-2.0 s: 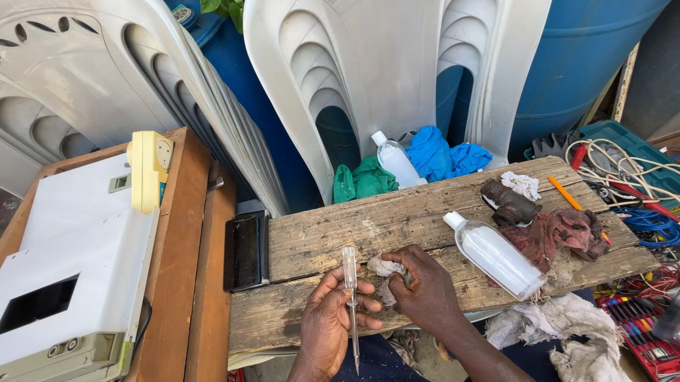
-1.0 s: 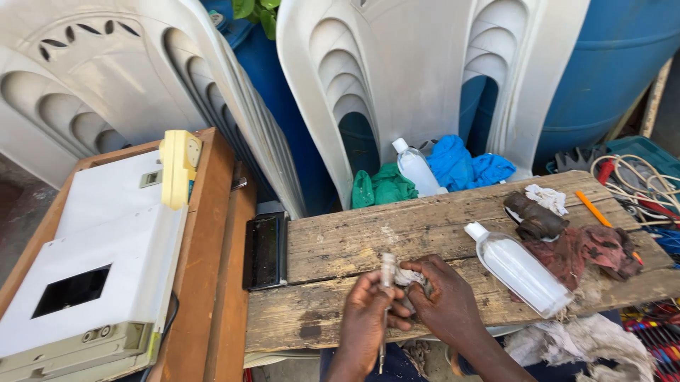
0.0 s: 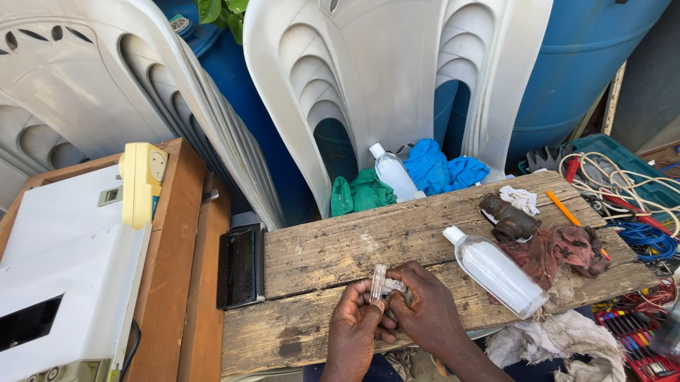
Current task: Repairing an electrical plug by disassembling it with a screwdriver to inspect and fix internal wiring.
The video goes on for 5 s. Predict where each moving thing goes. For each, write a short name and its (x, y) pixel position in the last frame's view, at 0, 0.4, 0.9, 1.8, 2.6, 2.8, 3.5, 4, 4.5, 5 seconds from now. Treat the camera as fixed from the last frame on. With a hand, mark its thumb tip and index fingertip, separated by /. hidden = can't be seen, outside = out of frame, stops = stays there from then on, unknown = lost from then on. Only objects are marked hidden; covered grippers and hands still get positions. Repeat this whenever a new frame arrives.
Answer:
clear-handled tester screwdriver: (377, 289) (377, 288) (376, 288) (376, 289) (378, 277) (387, 262) (482, 241) (474, 235) (478, 248) (478, 248)
small grey wiping rag: (394, 286) (394, 286) (395, 287) (394, 287) (419, 252) stops
left hand: (380, 301)/(377, 283) (380, 300)/(379, 283) (380, 300)/(380, 284) (381, 301)/(379, 286) (375, 280)/(368, 259) (384, 273)/(374, 254) (413, 264)/(401, 242) (410, 273)/(412, 248) (412, 274)/(415, 258) (453, 248)/(451, 240)
right hand: (396, 289)/(386, 275) (395, 289)/(387, 274) (397, 291)/(387, 277) (398, 292)/(387, 277) (393, 294)/(385, 281) (391, 296)/(390, 269) (455, 266)/(451, 234) (434, 274)/(438, 256) (431, 280)/(424, 258) (468, 228)/(463, 196)

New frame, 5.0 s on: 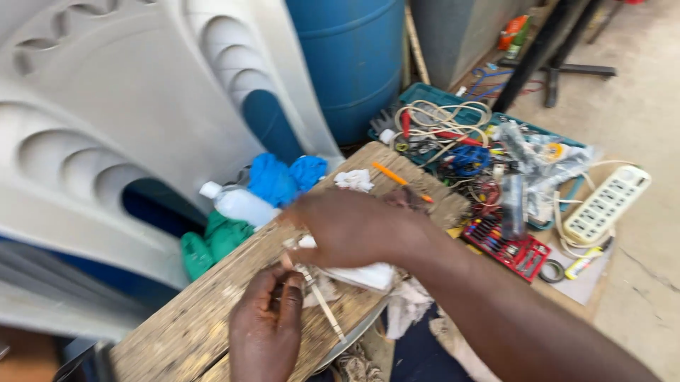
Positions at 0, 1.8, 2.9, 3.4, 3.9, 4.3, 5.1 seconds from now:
cream power strip with cord and plug: hidden (429, 158) (445, 155) (502, 136) (589, 81) (647, 62) outside
red-handled corded tool: (405, 123) (405, 123) (405, 123) (405, 123) (405, 123) (434, 134) (496, 159)
right hand: (290, 260)/(283, 223) (436, 139)/(436, 132) (447, 159)/(447, 145) (509, 132)/(504, 121) (619, 84)/(596, 60) outside/(665, 39) outside

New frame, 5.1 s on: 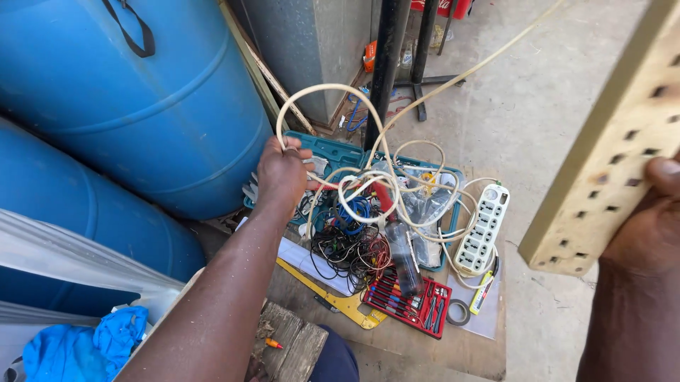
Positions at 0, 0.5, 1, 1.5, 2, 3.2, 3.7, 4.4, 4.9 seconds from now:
cream power strip with cord and plug: (616, 159) (462, 191) (453, 227) (455, 233) (532, 214) (593, 174) (487, 193) (514, 214) (606, 234)
short white cable: hidden hidden hidden hidden (319, 165) (391, 195) (280, 148) (374, 171) (377, 200)
red-handled corded tool: (382, 197) (378, 230) hidden hidden hidden (362, 213) (375, 217) (395, 223) (410, 269)
left hand: (290, 148)/(300, 144) (334, 186)/(331, 186) (387, 215)/(405, 203) (353, 233)/(365, 225) (357, 225)/(357, 200) (340, 175)/(332, 178) (396, 107)/(405, 107) (334, 194)/(346, 162) (359, 207)/(359, 211)
right hand: (658, 166)/(668, 95) (485, 205)/(469, 169) (461, 196)/(425, 174) (469, 186)/(424, 185) (569, 176)/(499, 168) (625, 149)/(637, 114) (490, 184)/(468, 155) (572, 150)/(524, 121) outside/(616, 151)

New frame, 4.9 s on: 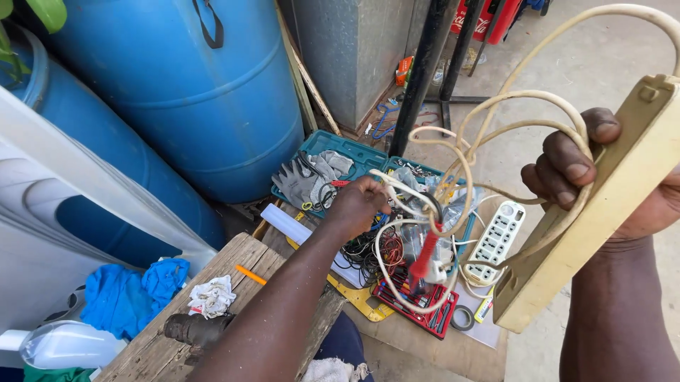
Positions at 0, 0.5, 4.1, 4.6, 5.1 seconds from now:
cream power strip with cord and plug: (595, 207) (600, 221) hidden hidden outside
short white cable: (402, 191) (405, 191) hidden hidden outside
left hand: (386, 193)/(385, 197) (420, 207)/(428, 202) outside unknown
right hand: (665, 172)/(608, 143) (669, 196)/(616, 168) unknown

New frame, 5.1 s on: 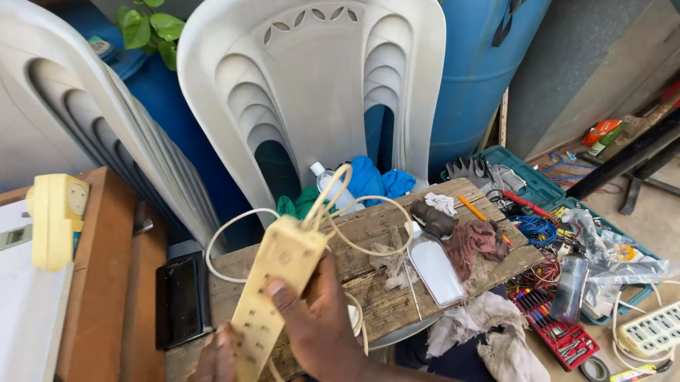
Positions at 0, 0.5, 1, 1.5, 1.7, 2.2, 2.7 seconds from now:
cream power strip with cord and plug: (272, 297) (269, 270) (327, 287) (330, 288) (331, 286) (333, 286) (334, 277)
stained reddish rag: (476, 244) (476, 244) (465, 252) (456, 238) (456, 237) (458, 244) (473, 212)
dark brown rolled cloth: (432, 220) (432, 220) (432, 220) (432, 220) (432, 220) (431, 217) (447, 189)
crumpled white cloth scrap: (441, 204) (441, 204) (441, 204) (441, 204) (441, 204) (441, 204) (457, 177)
short white cable: (218, 236) (218, 238) (209, 249) stops
left hand: (224, 333)/(228, 330) (271, 304)/(224, 281) (313, 336)/(289, 286) (317, 342)/(295, 285) (321, 348)/(294, 284) (321, 349)/(296, 282) (316, 291)/(300, 263)
right hand: (274, 281)/(289, 248) (300, 290)/(287, 243) (478, 240)/(469, 233) (466, 215)/(461, 218) (458, 235)/(457, 206) (453, 234)/(457, 218) (475, 210)/(474, 182)

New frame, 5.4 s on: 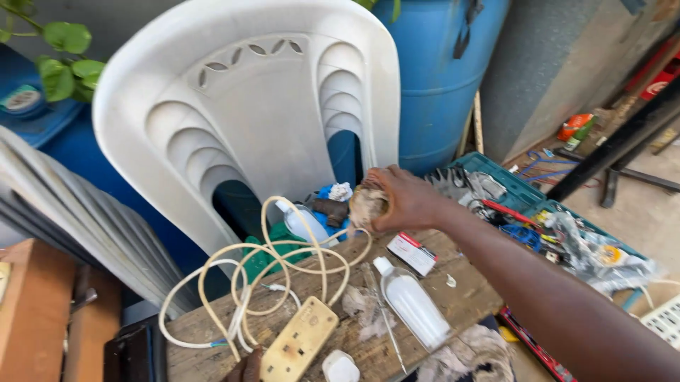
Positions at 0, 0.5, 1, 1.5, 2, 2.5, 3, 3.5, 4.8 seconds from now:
small grey wiping rag: (368, 311) (368, 311) (368, 311) (368, 311) (368, 311) (368, 311) (368, 311) (368, 311) (589, 368)
cream power strip with cord and plug: hidden (291, 348) (287, 333) stops
stained reddish rag: (374, 189) (337, 180) (472, 288) (434, 293) (425, 286) (402, 294) (502, 251) (617, 360) hidden
dirty tan rag: (367, 205) (323, 202) stops
small red and white packet: (411, 254) (411, 254) (411, 254) (411, 254) (411, 254) (405, 250) (527, 216) (597, 284) hidden
right hand: (371, 233)/(368, 175) (344, 164)/(342, 156) (458, 245)/(453, 236) (445, 275)/(442, 275) (438, 295)/(430, 295) (413, 263)/(424, 249) (553, 229)/(561, 231) (627, 292)/(637, 298) (620, 352)/(603, 356)

